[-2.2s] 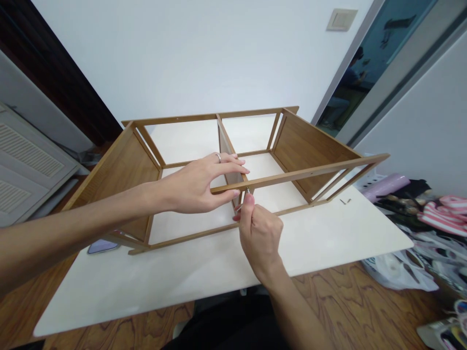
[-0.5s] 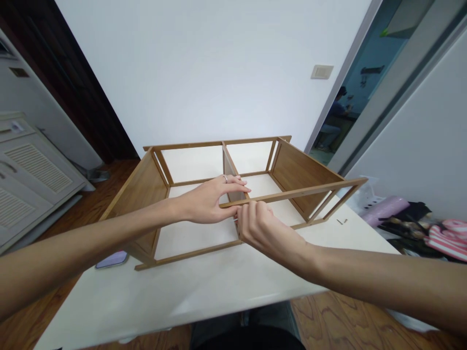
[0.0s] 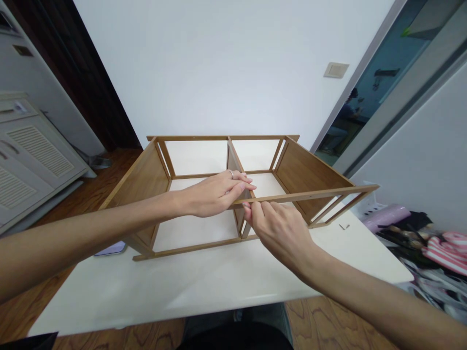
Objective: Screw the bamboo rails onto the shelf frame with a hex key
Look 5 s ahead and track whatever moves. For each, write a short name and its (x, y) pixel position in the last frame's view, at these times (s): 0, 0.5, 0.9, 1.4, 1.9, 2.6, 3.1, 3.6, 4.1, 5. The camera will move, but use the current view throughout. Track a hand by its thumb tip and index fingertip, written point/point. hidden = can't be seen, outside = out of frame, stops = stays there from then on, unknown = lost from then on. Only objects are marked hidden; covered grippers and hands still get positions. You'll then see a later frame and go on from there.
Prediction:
silver hex key: hidden (253, 198) (263, 209) (259, 212) (256, 209) (251, 209) (250, 213) (254, 211) (257, 209) (259, 212)
left hand: (246, 184)/(255, 189) (245, 205)/(255, 191) (244, 204)/(255, 191) (244, 205)/(255, 190) (246, 205)/(255, 190) (247, 201)/(254, 189) (247, 202)/(255, 189) (246, 195)/(255, 189) (245, 205)/(256, 188) (245, 205)/(255, 188)
right hand: (246, 205)/(257, 219) (253, 201)/(255, 217) (269, 196)/(250, 216) (267, 208)/(264, 213) (254, 212)/(267, 228) (254, 206)/(228, 225) (241, 215)/(255, 229) (244, 210)/(250, 226) (263, 194)/(259, 221) (262, 210)/(266, 213)

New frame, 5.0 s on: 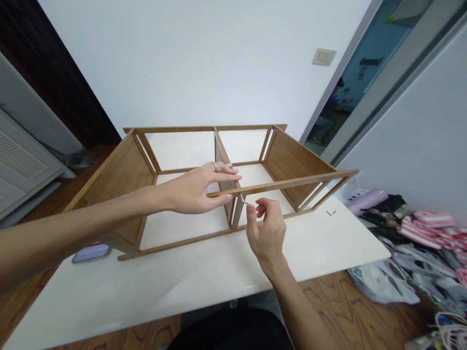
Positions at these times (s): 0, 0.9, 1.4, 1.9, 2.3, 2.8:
silver hex key: (247, 203) (227, 204) (230, 200) (224, 200) (233, 198) (244, 196)
left hand: (232, 197)/(242, 179) (230, 185)/(240, 180) (227, 178)/(240, 178) (230, 185)/(240, 179) (220, 179)/(240, 178) (229, 193)/(242, 178)
right hand: (249, 201)/(254, 204) (246, 190)/(212, 210) (223, 201)/(220, 215) (224, 200)/(238, 210) (240, 188)/(241, 204) (248, 186)/(241, 205)

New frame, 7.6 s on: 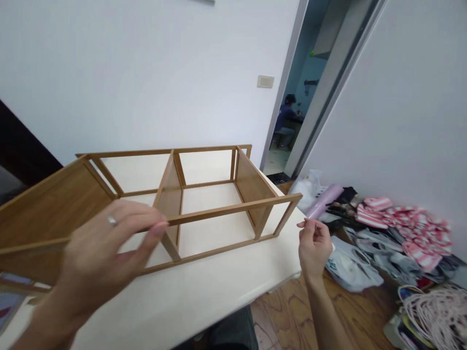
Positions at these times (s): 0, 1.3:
bamboo shelf frame: (170, 196) (192, 195)
left hand: (148, 221)/(155, 223) (266, 224)/(277, 207)
right hand: (310, 219)/(306, 221) (299, 225)/(296, 216)

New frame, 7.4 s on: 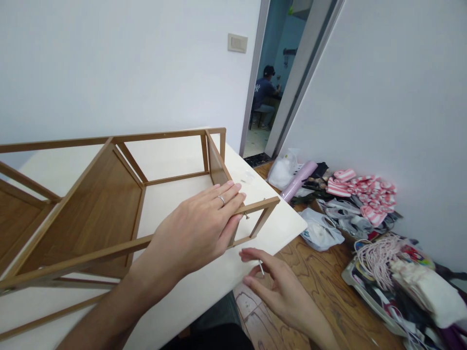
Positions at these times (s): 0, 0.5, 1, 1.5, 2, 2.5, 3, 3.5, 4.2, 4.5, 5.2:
silver hex key: (261, 267) (267, 237) (256, 229) (251, 226) (252, 225) (251, 225) (253, 224) (251, 221) (253, 223) (246, 231) (249, 221)
bamboo shelf frame: (95, 216) (102, 211) (116, 205) (115, 206) (113, 206) (111, 206) (113, 205) (110, 206) (95, 212) (87, 216) (89, 218)
right hand: (246, 277)/(244, 258) (264, 247)/(262, 232) (259, 236)/(254, 227) (255, 234)/(250, 227) (254, 232)/(249, 226) (252, 232)/(248, 230) (255, 230)/(251, 227) (251, 227)/(248, 223) (248, 223)/(252, 218) (237, 235)/(245, 218) (253, 226)/(253, 215)

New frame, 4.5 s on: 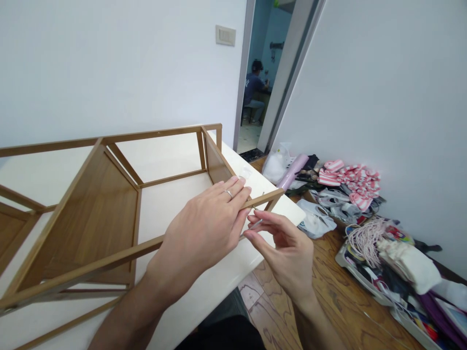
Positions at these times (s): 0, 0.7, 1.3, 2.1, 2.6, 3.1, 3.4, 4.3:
silver hex key: (255, 224) (257, 214) (254, 216) (254, 224) (264, 214) (259, 216) (259, 216) (253, 218)
right hand: (247, 228)/(253, 211) (261, 219)/(261, 208) (254, 224)/(251, 222) (247, 230)/(251, 215) (261, 215)/(270, 210) (264, 218)/(261, 220) (258, 221)/(258, 213) (256, 219)/(253, 213)

